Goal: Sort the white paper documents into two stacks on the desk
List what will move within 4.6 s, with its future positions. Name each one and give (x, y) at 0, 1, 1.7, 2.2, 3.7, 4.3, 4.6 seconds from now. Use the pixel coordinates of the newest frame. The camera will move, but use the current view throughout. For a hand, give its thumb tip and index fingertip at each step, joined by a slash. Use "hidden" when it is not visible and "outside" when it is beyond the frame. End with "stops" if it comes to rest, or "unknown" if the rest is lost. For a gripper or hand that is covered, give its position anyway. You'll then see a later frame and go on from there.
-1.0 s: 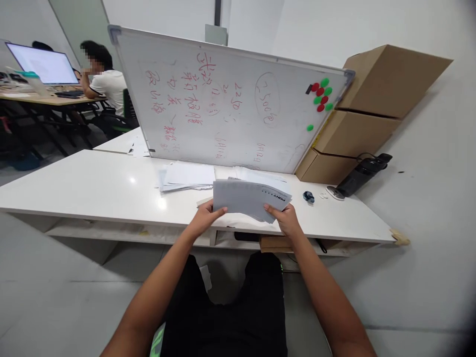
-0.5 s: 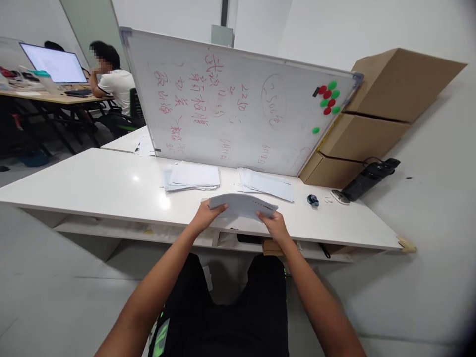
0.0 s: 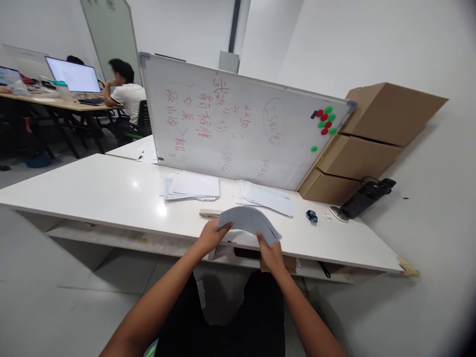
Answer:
white paper bundle: (249, 221) (238, 223) (246, 229) (268, 240) (195, 189) stops
beige stapler: (210, 213) (217, 215) (217, 215) (219, 214) (220, 218) (218, 214) (218, 214)
left hand: (231, 224)/(231, 227) (226, 200)/(223, 191) (226, 202)/(222, 195) (226, 203)/(222, 196) (226, 205)/(220, 213) stops
right hand: (257, 233)/(255, 229) (250, 228)/(250, 225) (259, 234)/(260, 232) (281, 250)/(282, 248) (243, 189)/(245, 187) (260, 202)/(265, 197) (262, 201)/(264, 200)

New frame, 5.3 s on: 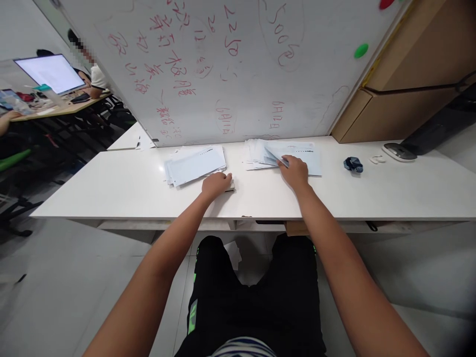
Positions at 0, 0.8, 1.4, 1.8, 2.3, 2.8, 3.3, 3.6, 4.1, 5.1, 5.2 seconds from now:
white paper bundle: (292, 156) (291, 157) (267, 201) (279, 210) (272, 233) (274, 224) (273, 220) (276, 216) (278, 218) (277, 229) (276, 223)
left hand: (230, 175)/(225, 187) (229, 175)/(224, 187) (226, 167)/(223, 181) (221, 215)/(228, 229) (236, 225)/(248, 225) (238, 227)/(247, 230) (246, 231)/(247, 228) (255, 229)/(254, 220) (258, 229)/(252, 220) (247, 240)/(244, 230) (244, 233)/(242, 225)
right hand: (279, 161)/(282, 158) (282, 164)/(279, 164) (266, 223)/(258, 217) (287, 235)/(273, 226) (282, 260)/(269, 252) (296, 251)/(276, 238) (281, 239)/(263, 224) (276, 237)/(261, 223) (267, 243)/(264, 220) (310, 228)/(311, 213) (312, 224)/(308, 211)

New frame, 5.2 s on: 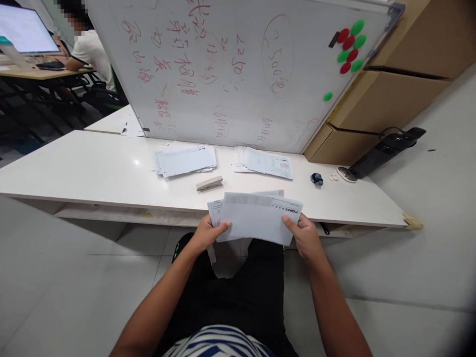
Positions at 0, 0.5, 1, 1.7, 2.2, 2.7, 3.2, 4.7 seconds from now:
white paper bundle: (257, 217) (256, 187) (257, 191) (259, 183) (257, 186) (250, 187) (248, 190) (248, 192)
beige stapler: (210, 183) (210, 183) (210, 183) (210, 183) (212, 181) (213, 181) (213, 182) (226, 182)
left hand: (230, 221)/(228, 216) (235, 188)/(234, 184) (240, 198)/(239, 199) (237, 191)/(234, 185) (219, 168)/(215, 164) (218, 169)/(217, 169) (221, 171)/(219, 172) (232, 173)/(230, 171)
right hand: (285, 216)/(283, 208) (274, 187)/(274, 179) (268, 195)/(267, 189) (269, 193)/(270, 192) (268, 191)/(268, 190) (262, 192)/(264, 193) (261, 192)/(261, 192) (260, 194)/(259, 193)

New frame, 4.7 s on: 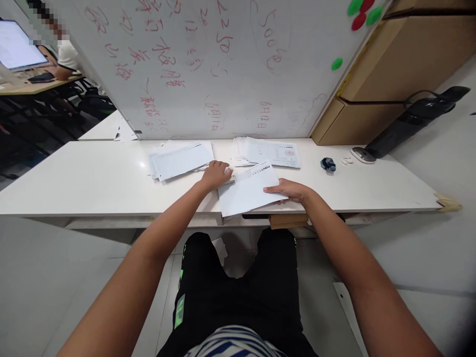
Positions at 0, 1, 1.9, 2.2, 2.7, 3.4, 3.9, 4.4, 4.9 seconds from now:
white paper bundle: (250, 189) (291, 195) (281, 194) (263, 168) (178, 157) (182, 160) stops
left hand: (231, 170)/(228, 167) (229, 169)/(227, 174) (229, 169)/(227, 174) (228, 174)/(227, 173) (229, 173)/(228, 168) (227, 170)/(226, 174) (227, 168)/(226, 174) (218, 165)/(219, 175) (218, 165)/(219, 174)
right hand: (263, 190)/(262, 189) (306, 200)/(307, 197) (295, 200)/(296, 194) (277, 177)/(281, 168) (192, 158)/(196, 151) (267, 166)/(274, 153) (277, 163)/(274, 160) (278, 162)/(276, 159) (288, 159)/(285, 160)

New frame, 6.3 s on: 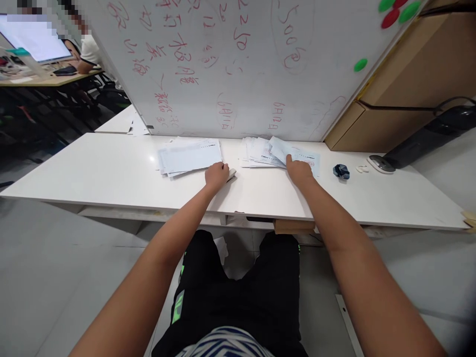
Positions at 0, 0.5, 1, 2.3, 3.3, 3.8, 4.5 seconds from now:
white paper bundle with red stamp: (292, 156) (324, 134) (287, 170) (274, 182) (265, 234) (268, 222) (244, 208)
beige stapler: (228, 176) (228, 178) (226, 192) (226, 192) (226, 192) (226, 192) (227, 182)
left hand: (225, 165)/(227, 174) (226, 165)/(227, 171) (245, 154)/(247, 154) (263, 191)/(256, 178) (245, 229)/(249, 221) (232, 160)/(234, 159) (240, 166)/(237, 162)
right hand: (286, 169)/(289, 159) (324, 156)/(327, 150) (305, 185)/(298, 179) (278, 193)/(274, 188) (304, 249)/(304, 229) (287, 236)/(283, 234) (257, 217)/(255, 215)

